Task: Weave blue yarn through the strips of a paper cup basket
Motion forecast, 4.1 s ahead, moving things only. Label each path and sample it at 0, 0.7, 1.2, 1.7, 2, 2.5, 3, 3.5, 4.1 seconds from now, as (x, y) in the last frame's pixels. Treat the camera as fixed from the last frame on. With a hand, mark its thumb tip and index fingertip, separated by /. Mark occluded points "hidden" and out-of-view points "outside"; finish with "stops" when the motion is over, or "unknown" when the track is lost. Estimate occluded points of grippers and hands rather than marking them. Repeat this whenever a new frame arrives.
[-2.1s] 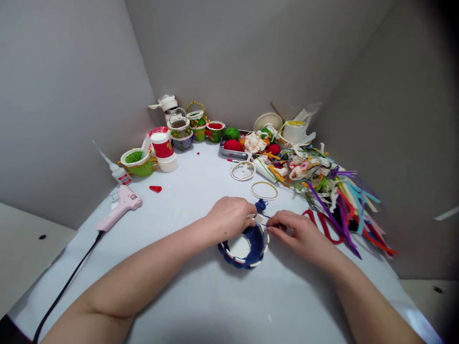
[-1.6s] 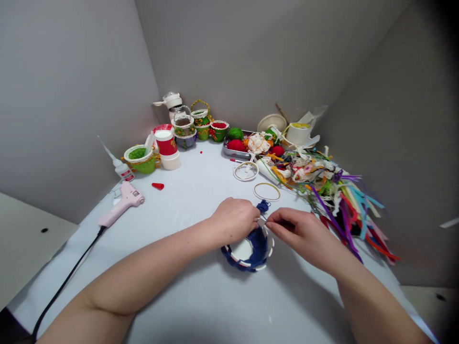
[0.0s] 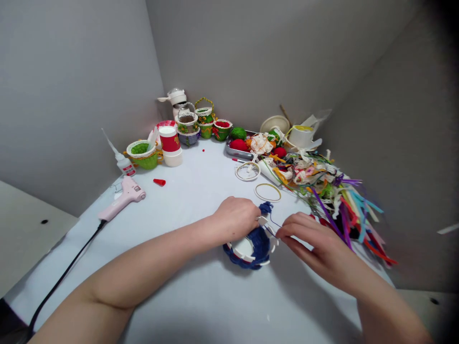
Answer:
left hand: (259, 221)/(251, 222) (251, 216)/(244, 220) (241, 219)/(240, 217) (251, 218)/(252, 219) (258, 217)/(255, 219) (255, 212)/(251, 217) (254, 211)/(250, 217) (250, 213)/(249, 217) (258, 223)/(259, 224)
right hand: (287, 240)/(278, 242) (281, 231)/(274, 235) (271, 228)/(266, 233) (267, 223)/(260, 224) (270, 221)/(265, 222) (274, 218)/(280, 227) (276, 230)/(276, 237) (275, 228)/(268, 228) (270, 229)/(262, 231)

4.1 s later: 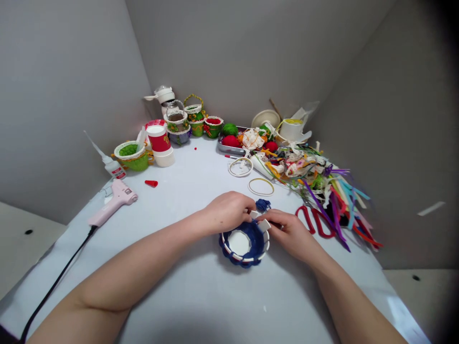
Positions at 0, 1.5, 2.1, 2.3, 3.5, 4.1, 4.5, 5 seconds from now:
paper cup basket woven with blue yarn: (244, 242) (241, 235) (243, 234) (244, 233) (245, 243) (237, 225) stops
small ball of blue yarn: (263, 204) (257, 200) (259, 201) (260, 200) (262, 200) (261, 194) (260, 196) (260, 198)
left hand: (250, 217)/(252, 218) (245, 206)/(242, 212) (247, 206)/(242, 212) (246, 209)/(243, 213) (248, 216)/(248, 218) (234, 204)/(240, 200) (239, 206)/(243, 204) (242, 203)/(242, 204)
right hand: (263, 222)/(255, 225) (258, 224)/(262, 231) (279, 235)/(272, 234) (273, 237)/(272, 243) (261, 224)/(257, 227) (247, 204)/(245, 207) (250, 206)/(248, 209) (257, 209)/(257, 211)

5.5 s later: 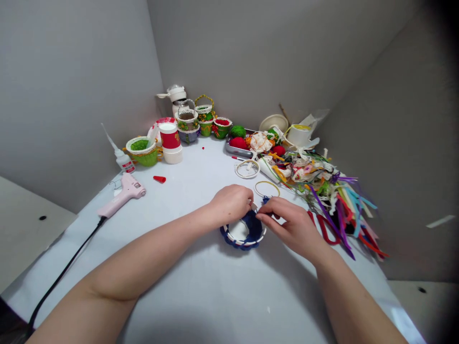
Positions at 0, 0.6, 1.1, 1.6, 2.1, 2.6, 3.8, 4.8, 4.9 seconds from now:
paper cup basket woven with blue yarn: (243, 228) (246, 227) (248, 233) (247, 233) (247, 234) (246, 232) (246, 229) (248, 237) (247, 239)
small ball of blue yarn: (266, 200) (269, 203) (269, 201) (269, 201) (269, 202) (271, 206) stops
left hand: (249, 205)/(249, 207) (247, 208)/(249, 208) (248, 214)/(251, 208) (251, 212)/(253, 212) (254, 215)/(251, 215) (248, 208)/(243, 210) (246, 206)/(242, 210) (245, 214)/(241, 216) (250, 215)/(249, 212)
right hand: (260, 215)/(260, 219) (270, 220)/(271, 226) (263, 217)/(259, 219) (265, 214)/(261, 214) (267, 213)/(262, 215) (274, 221)/(270, 223) (278, 224)/(275, 230) (263, 219)/(259, 224) (262, 221)/(258, 226)

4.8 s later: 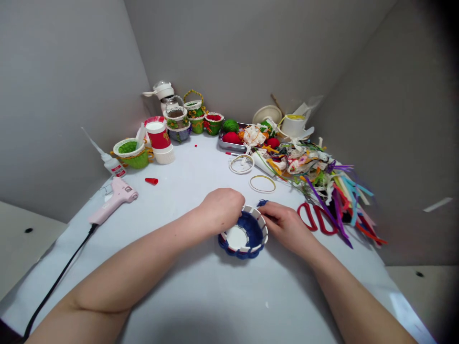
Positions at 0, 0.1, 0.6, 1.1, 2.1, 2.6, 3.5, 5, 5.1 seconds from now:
left hand: (239, 211)/(235, 213) (244, 211)/(244, 208) (251, 218)/(258, 209) (254, 217)/(256, 217) (251, 207)/(251, 211) (249, 205)/(248, 207) (250, 216)/(249, 213) (246, 207)/(242, 210) (247, 208)/(243, 211)
right hand: (258, 215)/(254, 220) (257, 216)/(253, 222) (256, 217)/(252, 223) (259, 213)/(255, 215) (265, 217)/(263, 221) (276, 212)/(272, 215) (257, 214)/(253, 218) (271, 221)/(268, 225) (268, 222)/(266, 227)

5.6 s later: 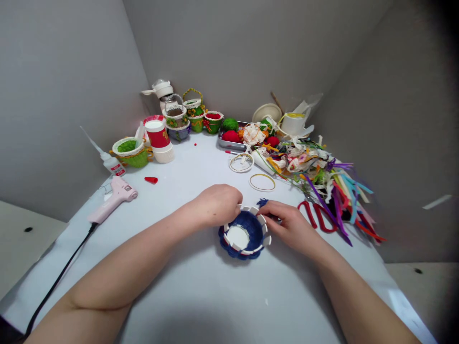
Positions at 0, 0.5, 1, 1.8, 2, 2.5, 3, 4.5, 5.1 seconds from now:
small ball of blue yarn: (263, 203) (263, 201) (271, 223) (271, 225) (273, 225) hidden hidden hidden (276, 240)
left hand: (238, 208)/(235, 212) (250, 211)/(249, 213) (242, 202)/(241, 204) (241, 202)/(241, 204) (242, 203)/(241, 205) (239, 209)/(242, 210) (243, 208)/(240, 211) (254, 211)/(253, 213) (256, 211)/(252, 213)
right hand: (263, 217)/(256, 220) (259, 217)/(255, 222) (270, 216)/(265, 218) (269, 217)/(268, 223) (272, 216)/(272, 222) (265, 217)/(258, 219) (262, 215)/(256, 217) (268, 217)/(262, 221) (263, 216)/(262, 220)

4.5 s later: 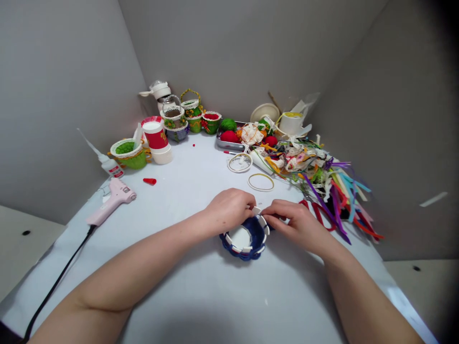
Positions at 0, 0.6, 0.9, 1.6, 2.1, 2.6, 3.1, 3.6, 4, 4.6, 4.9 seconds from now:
left hand: (252, 211)/(252, 213) (254, 211)/(251, 213) (255, 209)/(250, 212) (249, 209)/(250, 211) (240, 209)/(241, 213) (251, 212)/(247, 215) (245, 204)/(241, 209) (243, 204)/(240, 209) (243, 205)/(240, 209) (246, 208)/(242, 213) (255, 213)/(259, 208)
right hand: (267, 217)/(260, 221) (261, 216)/(260, 220) (274, 222)/(272, 228) (272, 222)/(270, 227) (268, 216)/(263, 220) (266, 214)/(261, 218) (269, 216)/(268, 220) (257, 218)/(258, 223) (275, 216)/(275, 222) (270, 216)/(265, 221) (265, 215)/(261, 219)

